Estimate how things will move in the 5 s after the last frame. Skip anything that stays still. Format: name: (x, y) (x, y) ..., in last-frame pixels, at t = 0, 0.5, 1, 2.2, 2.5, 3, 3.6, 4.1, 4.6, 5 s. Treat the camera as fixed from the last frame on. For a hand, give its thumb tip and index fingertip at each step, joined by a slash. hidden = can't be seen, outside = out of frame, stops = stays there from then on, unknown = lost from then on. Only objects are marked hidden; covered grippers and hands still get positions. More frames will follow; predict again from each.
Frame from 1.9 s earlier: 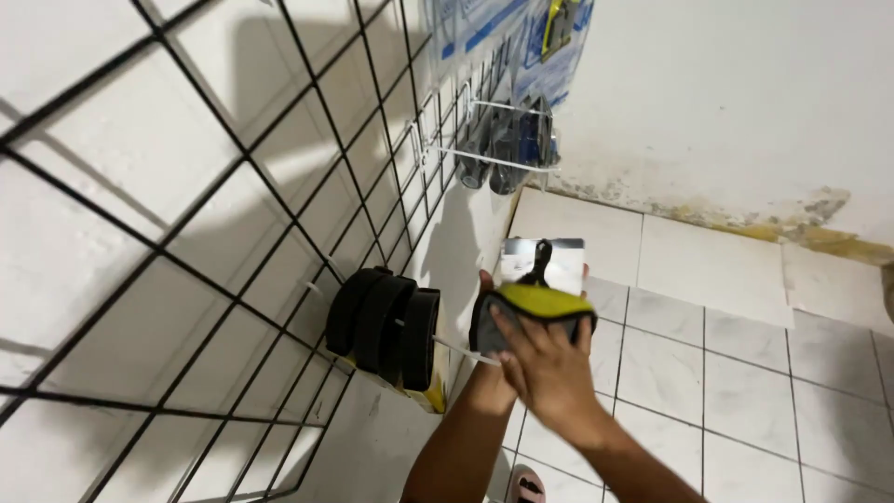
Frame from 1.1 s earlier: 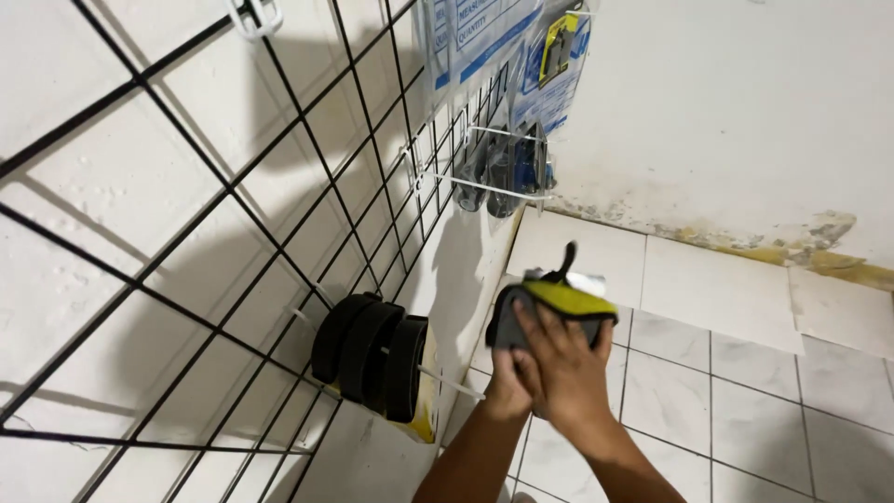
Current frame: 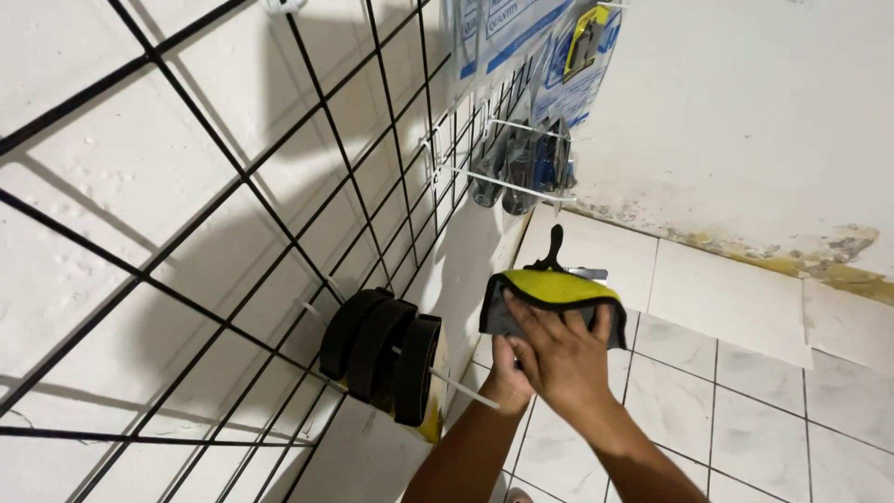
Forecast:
gray and yellow microfiber cloth: (552, 307) (570, 299) (564, 362) (580, 378) (596, 373) (589, 343) (600, 422) (586, 428) (603, 389) (568, 382)
EMCIBI brake pad package: (584, 274) (526, 331) (551, 302) (545, 346) (558, 343) (557, 319) (572, 360) (563, 353) (570, 345) (579, 331)
left hand: (484, 303)/(522, 293) (490, 299)/(531, 291) (496, 294)/(570, 264) (535, 348)/(570, 323) (537, 335)/(580, 319) (530, 312)/(570, 290) (538, 341)/(588, 325) (520, 340)/(564, 312) (527, 341)/(566, 319) (527, 318)/(614, 336)
right hand: (515, 335)/(511, 292) (534, 316)/(549, 265) (537, 399)/(533, 360) (559, 303)/(568, 289) (607, 271)/(593, 279) (592, 346)/(605, 298) (631, 313)/(612, 302) (603, 397)/(598, 370) (573, 426)/(587, 387) (542, 433)/(539, 391)

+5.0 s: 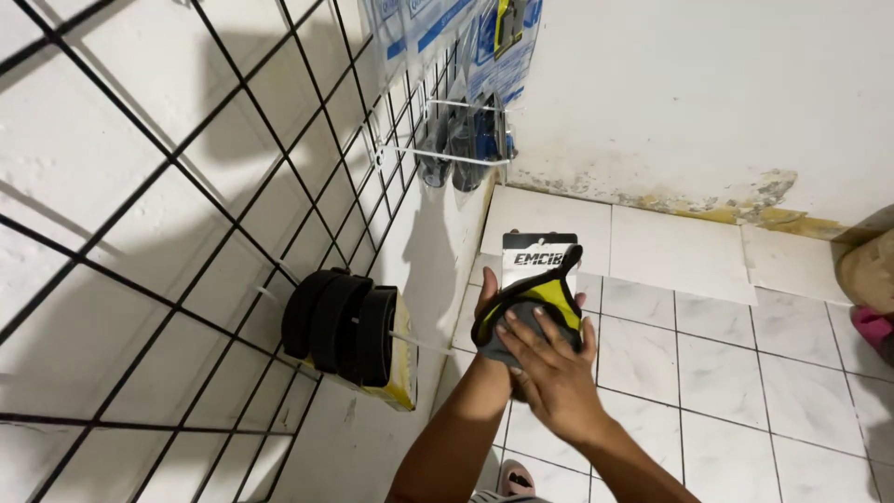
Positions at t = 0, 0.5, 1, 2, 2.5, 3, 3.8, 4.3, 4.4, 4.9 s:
gray and yellow microfiber cloth: (531, 319) (534, 305) (529, 305) (541, 281) (520, 317) (543, 314) (551, 372) (557, 362) (555, 364) (553, 340)
EMCIBI brake pad package: (535, 270) (516, 263) (529, 251) (525, 259) (523, 264) (501, 312) (522, 319) (529, 324) (527, 324) (529, 298)
left hand: (487, 266)/(566, 269) (479, 267)/(508, 245) (475, 259)/(501, 230) (410, 296)/(437, 284) (459, 276)/(497, 268) (456, 294)/(512, 308) (507, 328)/(527, 315) (519, 344)/(538, 299) (519, 342)/(534, 292) (521, 318)/(513, 279)
right hand: (513, 368)/(505, 330) (518, 365)/(511, 321) (513, 361)/(500, 323) (507, 326)/(515, 273) (497, 365)/(490, 320) (507, 297)/(515, 248) (569, 263)/(548, 274) (586, 276)/(565, 279) (584, 280)/(565, 281) (573, 292)/(569, 273)

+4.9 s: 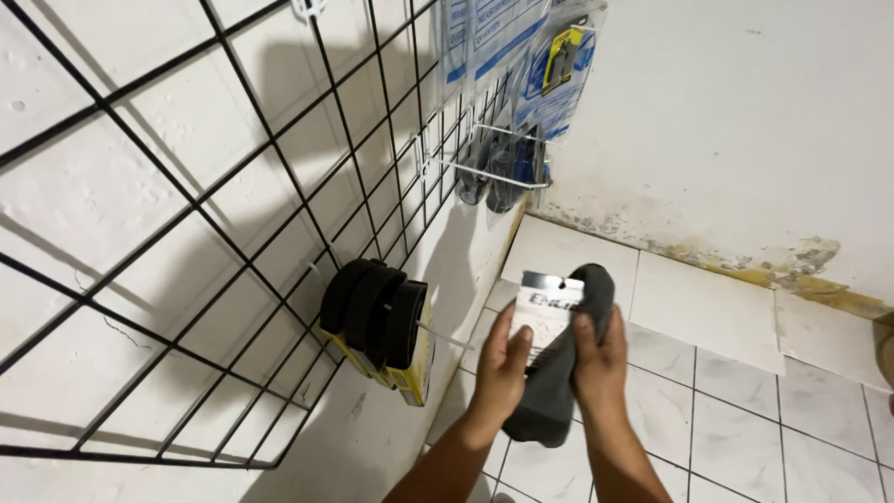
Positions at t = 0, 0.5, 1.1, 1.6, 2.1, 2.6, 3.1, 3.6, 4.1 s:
gray and yellow microfiber cloth: (562, 363) (556, 367) (559, 349) (593, 336) (545, 361) (550, 362) (548, 355) (541, 347) (552, 351)
EMCIBI brake pad package: (542, 319) (541, 311) (541, 314) (537, 328) (529, 348) (530, 348) (527, 335) stops
left hand: (533, 336)/(529, 298) (539, 336)/(511, 285) (536, 335)/(520, 287) (520, 346)/(503, 299) (527, 378)/(530, 327) (532, 377)/(535, 328) (529, 364)/(531, 313) (522, 362)/(528, 310) (522, 353)/(521, 309)
right hand: (586, 318)/(584, 299) (587, 313)/(577, 301) (592, 292)/(582, 284) (635, 293)/(616, 283) (527, 328)/(546, 322) (533, 323)/(549, 323) (535, 309)/(544, 303) (521, 318)/(542, 304) (562, 289)/(571, 300)

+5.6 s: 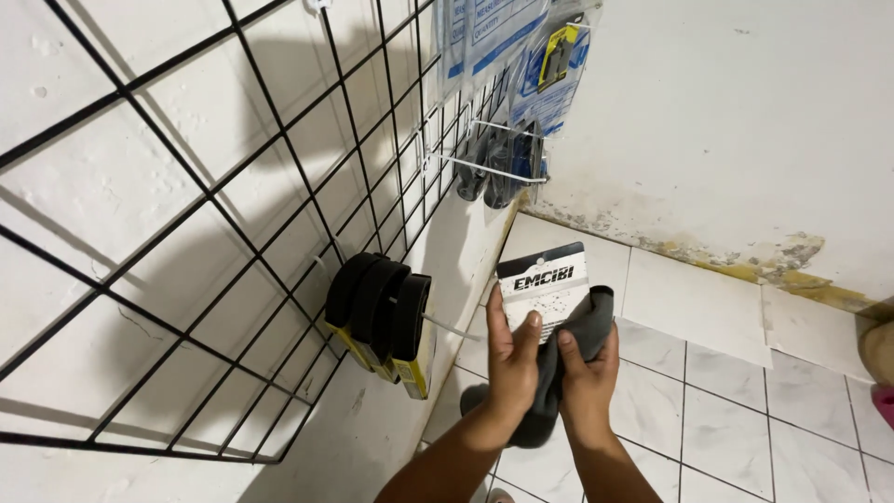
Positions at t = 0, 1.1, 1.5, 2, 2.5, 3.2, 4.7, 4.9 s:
gray and yellow microfiber cloth: (570, 349) (542, 332) (537, 330) (547, 343) (558, 352) (645, 367) (513, 334) (521, 324)
EMCIBI brake pad package: (545, 293) (515, 280) (509, 280) (511, 289) (540, 286) (535, 304) (491, 299) (493, 362)
left hand: (537, 322)/(505, 278) (500, 314)/(494, 276) (494, 314)/(485, 277) (503, 319)/(486, 285) (529, 326)/(485, 272) (481, 291)/(547, 280) (464, 325)/(503, 314) (472, 322)/(510, 311)
right hand: (558, 340)/(575, 322) (520, 345)/(563, 292) (523, 333)/(554, 294) (537, 336)/(558, 309) (581, 333)/(581, 325) (598, 363)/(609, 330) (502, 371)/(489, 330) (512, 350)/(500, 312)

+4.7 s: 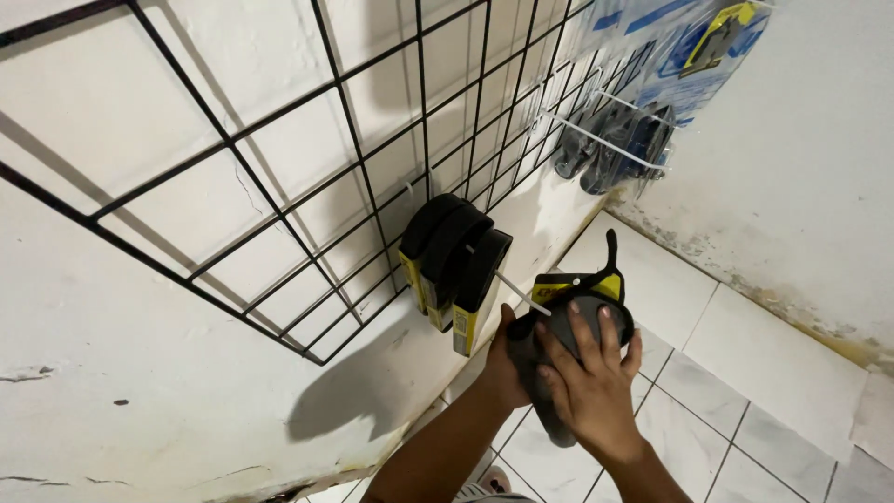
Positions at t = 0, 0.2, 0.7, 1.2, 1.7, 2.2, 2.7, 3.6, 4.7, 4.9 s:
gray and yellow microfiber cloth: (570, 335) (582, 328) (576, 319) (577, 307) (593, 294) (592, 288) (597, 275) (596, 264) (607, 317) (609, 323)
EMCIBI brake pad package: (553, 295) (535, 357) (560, 285) (571, 275) (583, 262) (571, 258) hidden hidden (576, 298) (578, 302)
left hand: (516, 311)/(561, 313) (526, 310)/(569, 313) (529, 305)/(568, 314) (530, 301)/(569, 315) (529, 287)/(567, 285) (530, 278)/(569, 265) (532, 286)/(580, 278) (522, 284)/(577, 282) (558, 281)/(583, 255) (579, 322)/(577, 272)
right hand: (546, 367)/(546, 323) (562, 351)/(563, 309) (543, 351)/(549, 311) (550, 339)/(557, 301) (562, 335)/(562, 297) (562, 332)/(568, 286) (571, 311)/(577, 262) (574, 292)/(575, 253) (615, 266)/(608, 264) (609, 272)/(609, 266)

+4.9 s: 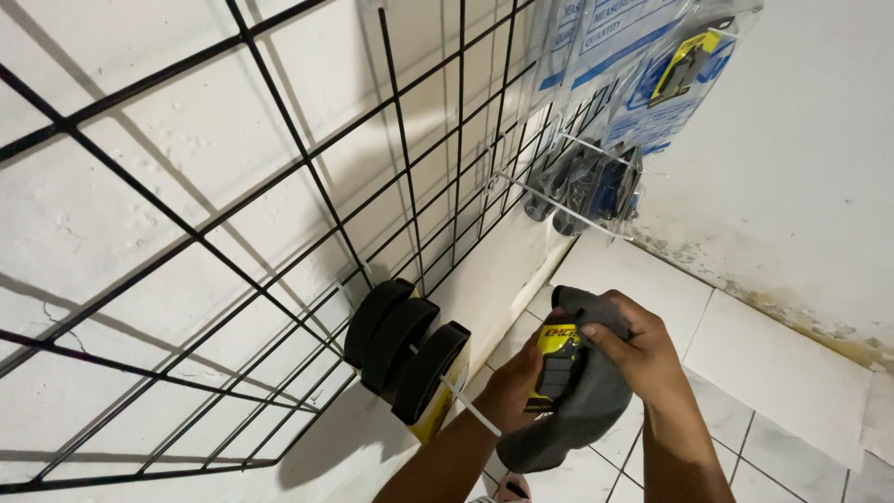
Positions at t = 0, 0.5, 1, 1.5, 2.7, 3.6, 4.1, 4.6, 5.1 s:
gray and yellow microfiber cloth: (590, 384) (577, 379) (570, 359) (568, 380) (576, 379) (574, 376) (574, 386) (600, 398) (602, 393)
EMCIBI brake pad package: (555, 363) (548, 367) (542, 368) (542, 371) (552, 376) (556, 376) (546, 384) (565, 373) (569, 376)
left hand: (558, 383)/(550, 332) (577, 400)/(578, 338) (563, 398)/(567, 331) (573, 408)/(564, 330) (586, 433)/(581, 334) (589, 433)/(578, 335) (580, 431)/(574, 333) (581, 428)/(577, 333) (575, 414)/(571, 327)
right hand: (585, 328)/(585, 321) (552, 343)/(582, 330) (543, 353)/(567, 323) (540, 355)/(567, 331) (555, 341)/(571, 334) (562, 334)/(568, 331) (545, 364)/(570, 335) (589, 342)/(592, 337) (608, 336)/(610, 339)

